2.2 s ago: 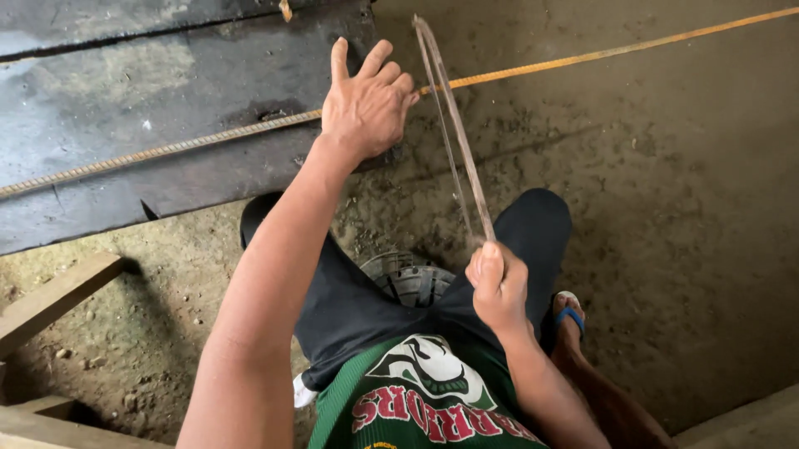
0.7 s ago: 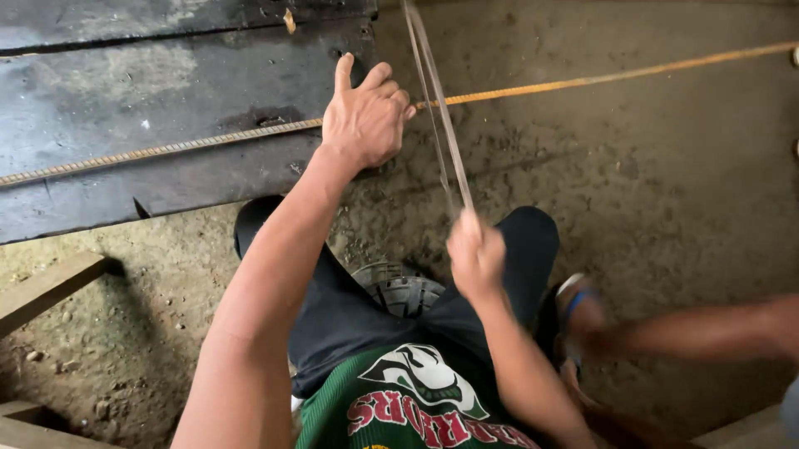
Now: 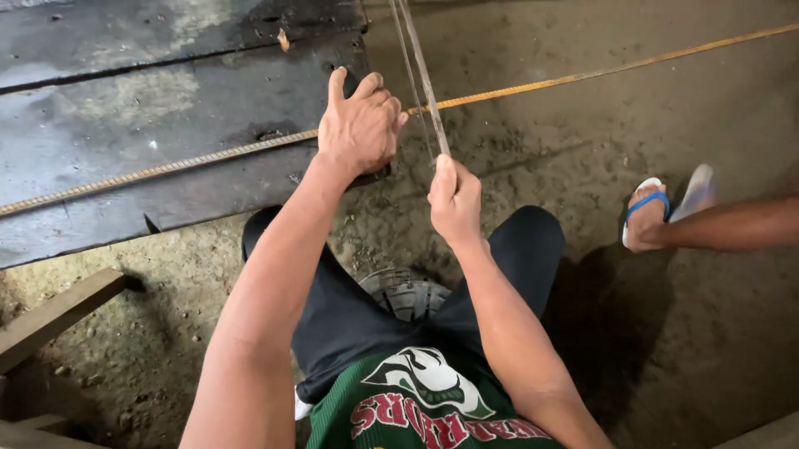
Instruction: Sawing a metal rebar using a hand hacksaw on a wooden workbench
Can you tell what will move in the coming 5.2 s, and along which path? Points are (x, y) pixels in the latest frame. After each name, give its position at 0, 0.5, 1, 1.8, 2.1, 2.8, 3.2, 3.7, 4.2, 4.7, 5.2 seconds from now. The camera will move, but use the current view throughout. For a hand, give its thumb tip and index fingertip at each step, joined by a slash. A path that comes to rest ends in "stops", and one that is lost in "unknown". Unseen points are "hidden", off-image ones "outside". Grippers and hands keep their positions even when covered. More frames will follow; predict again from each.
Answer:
metal-frame hand hacksaw: (421, 69) (427, 77) (431, 133) (422, 69) (444, 164) (448, 184) (421, 73) (415, 65) (430, 108) (445, 148) (450, 163)
right hand: (440, 166)/(439, 193) (458, 176)/(460, 198) (458, 246)/(463, 267) (443, 165)/(448, 199) (477, 274)/(478, 297) (482, 284)/(473, 315) (451, 169)/(446, 213) (445, 157)/(439, 199) (457, 206)/(464, 243) (481, 244)/(488, 275) (489, 259)/(489, 295)

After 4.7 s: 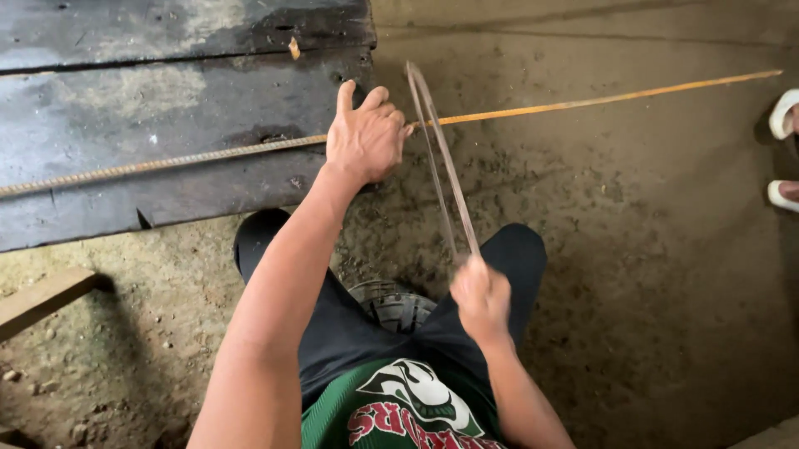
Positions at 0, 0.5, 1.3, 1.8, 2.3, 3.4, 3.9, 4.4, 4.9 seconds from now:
metal-frame hand hacksaw: (443, 168) (447, 183) (429, 93) (431, 89) (436, 115) (450, 181) (443, 164) (428, 79) (422, 61)
right hand: (473, 263)/(478, 294) (481, 278)/(479, 313) (452, 193)/(455, 226) (451, 196)/(442, 221) (469, 217)/(470, 240) (477, 274)/(472, 301) (467, 257)/(462, 282) (460, 189)/(452, 216) (449, 161)/(436, 201)

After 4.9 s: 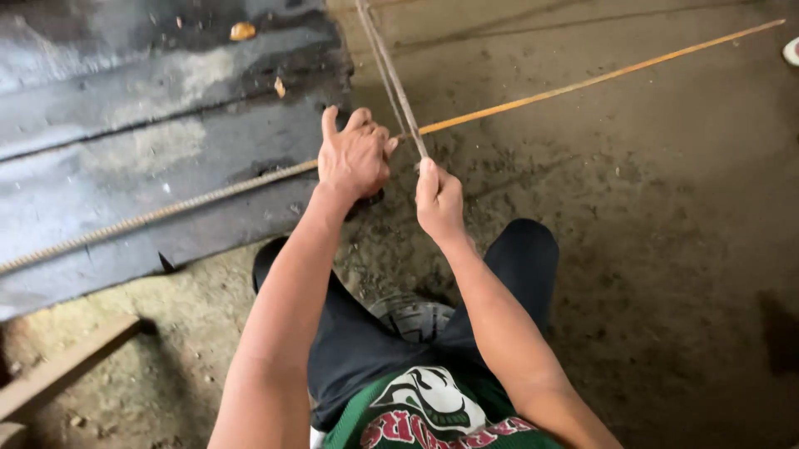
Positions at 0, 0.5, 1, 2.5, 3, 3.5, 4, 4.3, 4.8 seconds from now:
metal-frame hand hacksaw: (391, 77) (400, 130) (429, 167) (388, 84) (397, 89) (401, 100) (418, 136) (402, 106) (388, 74)
right hand: (432, 167)/(427, 207) (435, 226)/(436, 242) (464, 264)/(464, 282) (443, 177)/(437, 214) (441, 163)/(431, 201) (447, 191)/(447, 223) (463, 220)/(458, 255) (453, 194)/(453, 231) (441, 162)/(440, 205)

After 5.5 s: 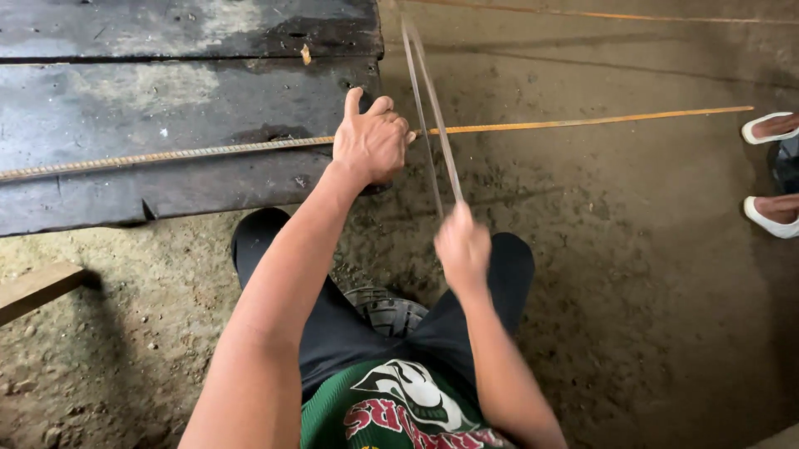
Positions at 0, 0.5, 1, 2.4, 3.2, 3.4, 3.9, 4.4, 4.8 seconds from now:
metal-frame hand hacksaw: (432, 118) (422, 92) (424, 78) (438, 168) (436, 140) (431, 78) (428, 77) (433, 105) (446, 187)
right hand: (459, 207)/(451, 243) (453, 191)/(444, 231) (449, 166)/(439, 208) (463, 259)/(461, 287) (460, 238)/(455, 253) (449, 166)/(442, 196) (458, 187)/(450, 197) (451, 203)/(451, 236) (473, 274)/(467, 305)

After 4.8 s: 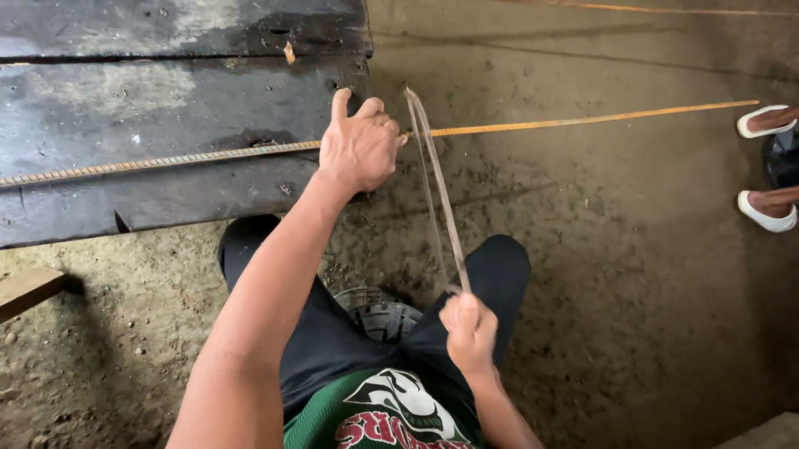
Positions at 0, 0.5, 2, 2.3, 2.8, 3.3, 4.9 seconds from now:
metal-frame hand hacksaw: (437, 196) (429, 156) (418, 70) (415, 66) (415, 74) (432, 169) (417, 77)
left hand: (402, 139)/(388, 136) (404, 138)/(389, 137) (402, 136)/(384, 138) (400, 129)/(384, 139) (359, 99)/(350, 82) (369, 102)/(351, 58) (347, 81)/(332, 48)
right hand: (466, 288)/(460, 319) (457, 248)/(458, 286) (442, 166)/(442, 207) (439, 150)/(437, 187) (439, 153)/(441, 190) (459, 264)/(460, 295) (442, 165)/(444, 198)

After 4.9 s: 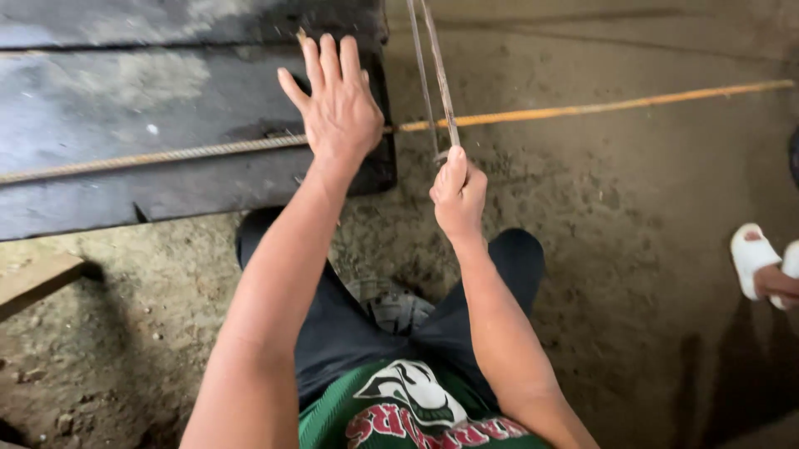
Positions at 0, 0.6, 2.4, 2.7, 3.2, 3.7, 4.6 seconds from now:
metal-frame hand hacksaw: (433, 72) (436, 80) (431, 69) (424, 57) (447, 194) (438, 140) (436, 105)
left hand: (360, 76)/(346, 42) (356, 89)/(346, 51) (364, 77)/(348, 46) (393, 110)/(383, 89) (407, 129)/(395, 124) stops
right hand: (457, 163)/(458, 197) (454, 177)/(453, 208) (447, 169)/(443, 201) (444, 160)/(424, 194) (466, 291)/(459, 314) (456, 238)/(445, 267) (463, 204)/(448, 244)

